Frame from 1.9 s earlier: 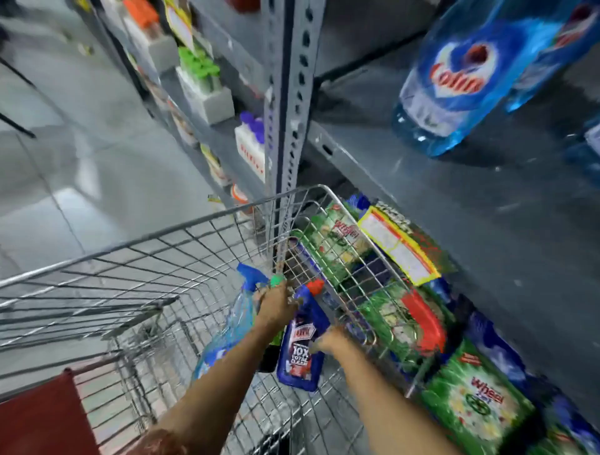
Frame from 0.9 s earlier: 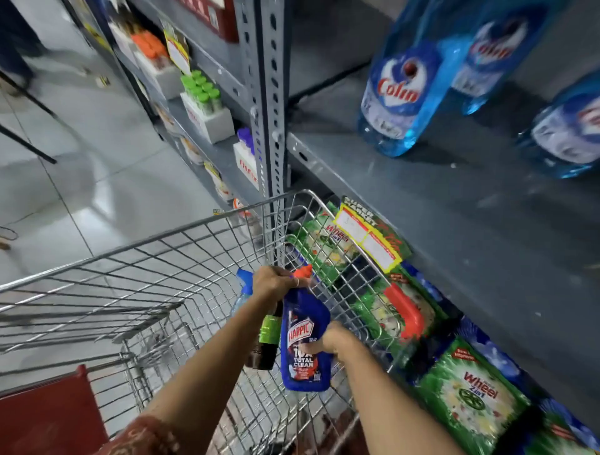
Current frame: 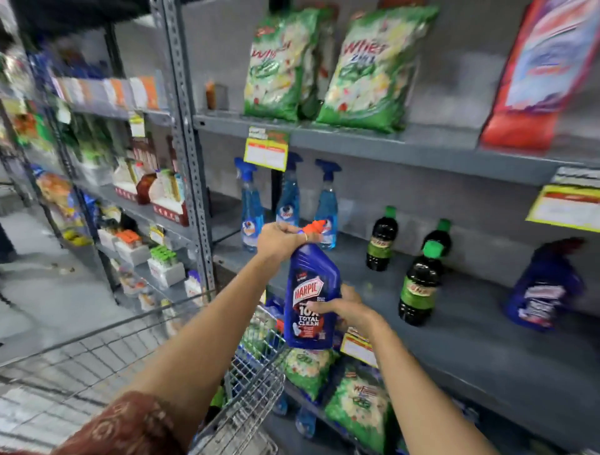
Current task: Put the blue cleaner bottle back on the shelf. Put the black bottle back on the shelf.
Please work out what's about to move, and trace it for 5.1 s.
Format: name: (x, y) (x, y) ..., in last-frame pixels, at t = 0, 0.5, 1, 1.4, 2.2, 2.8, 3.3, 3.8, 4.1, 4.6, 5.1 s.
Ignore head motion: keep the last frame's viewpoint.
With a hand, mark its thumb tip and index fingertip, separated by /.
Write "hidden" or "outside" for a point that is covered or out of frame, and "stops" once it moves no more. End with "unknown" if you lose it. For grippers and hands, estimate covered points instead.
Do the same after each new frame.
dark blue Harpic cleaner bottle: (311, 293) (464, 318) (531, 324) (540, 326) stops
black bottle with green cap: (216, 402) (216, 402) (216, 402) (216, 402) (216, 402) (216, 402) (213, 405) (213, 411) (214, 374) (228, 320) (307, 296)
left hand: (326, 240)/(308, 239) (490, 271)/(462, 262) (569, 288)/(537, 276) (578, 291)/(543, 276) (325, 287)/(316, 291) (194, 342)/(189, 345) (210, 368)/(203, 379) (218, 366)/(214, 374) (209, 335)/(216, 335) (222, 277)/(238, 274) (308, 248)/(317, 248)
right hand: (312, 311)/(316, 294) (455, 337)/(469, 321) (518, 348)/(535, 332) (525, 347)/(552, 344) (347, 346)/(358, 345) (218, 351)/(222, 350) (217, 406)/(226, 408) (208, 413)/(218, 409) (198, 386)/(204, 387) (222, 345)/(215, 338) (288, 326)/(294, 312)

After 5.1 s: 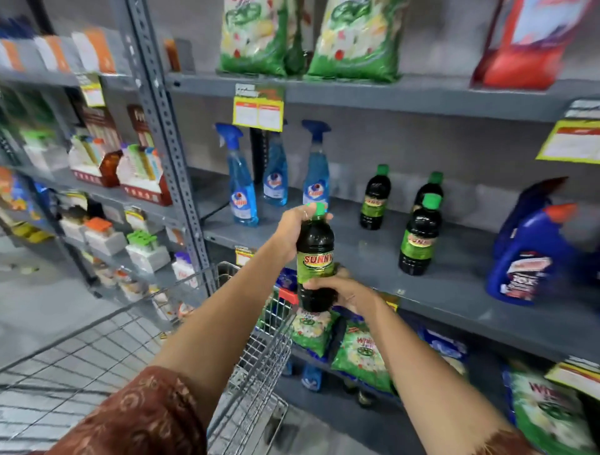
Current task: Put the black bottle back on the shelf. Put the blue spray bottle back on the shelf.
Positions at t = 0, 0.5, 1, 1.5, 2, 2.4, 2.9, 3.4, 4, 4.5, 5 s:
black bottle with green cap: (316, 260) (350, 240) (355, 224) stops
light blue Colin spray bottle: (194, 400) (194, 400) (194, 400) (194, 400) (194, 400) (194, 400) (194, 400) (195, 397) (212, 362) (229, 292) (280, 249)
left hand: (314, 211)/(325, 210) (352, 201)/(358, 200) (359, 195)/(362, 192) (351, 195)/(354, 193) (253, 251)/(260, 247) (194, 296)/(198, 292) (188, 367)/(186, 374) (204, 364)/(197, 379) (210, 330)/(206, 347) (229, 252)/(224, 261) (282, 213)/(272, 223)
right hand: (303, 291)/(305, 276) (335, 262)/(347, 250) (341, 243)/(356, 235) (351, 253)/(367, 247) (294, 281)/(299, 278) (229, 316)/(233, 312) (204, 399)/(211, 389) (197, 417)/(204, 420) (220, 377)/(229, 374) (238, 310)/(244, 306) (288, 279)/(296, 269)

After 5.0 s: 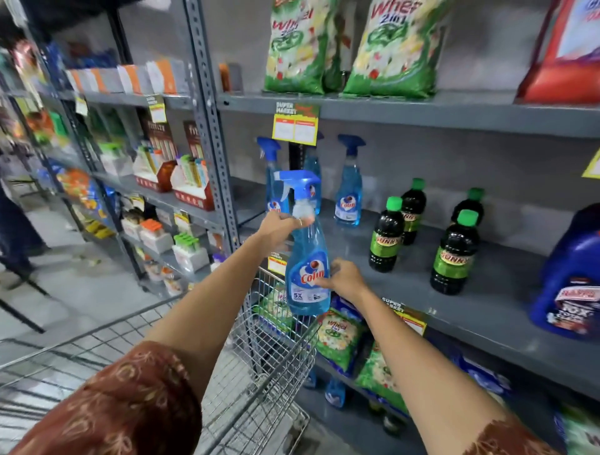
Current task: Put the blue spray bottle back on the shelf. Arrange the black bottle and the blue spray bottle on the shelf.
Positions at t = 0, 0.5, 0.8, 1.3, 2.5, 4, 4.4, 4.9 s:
light blue Colin spray bottle: (307, 255) (318, 225) (321, 212) (326, 205) stops
left hand: (312, 221)/(302, 230) (322, 194)/(315, 206) (325, 191)/(323, 192) (327, 188)/(325, 186) (377, 210)/(370, 202) (395, 250)/(379, 211) (343, 232)/(338, 223) (290, 229)/(278, 220)
right hand: (314, 286)/(322, 277) (321, 249)/(331, 246) (323, 236)/(336, 233) (328, 229)/(339, 224) (420, 238)/(423, 232) (442, 264)/(486, 247) (403, 252)/(412, 244) (324, 244)/(344, 233)

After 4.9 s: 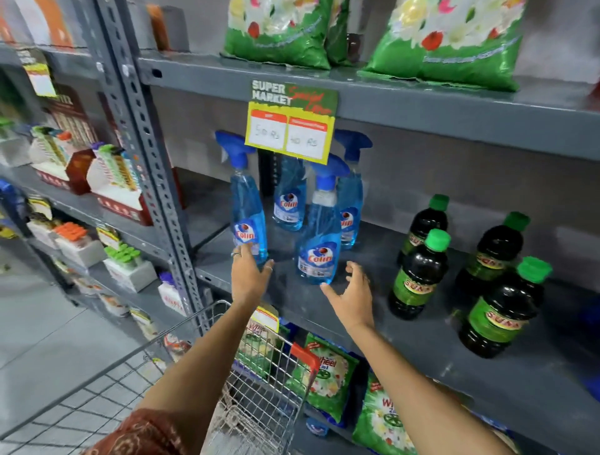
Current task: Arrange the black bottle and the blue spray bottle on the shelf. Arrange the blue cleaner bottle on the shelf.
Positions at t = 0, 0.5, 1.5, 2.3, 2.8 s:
left hand: (270, 262)/(251, 248) (271, 256)/(229, 231) (299, 266)/(282, 260) (571, 348)/(553, 344) outside
right hand: (319, 286)/(343, 266) (307, 277)/(325, 267) (359, 301)/(368, 289) outside outside

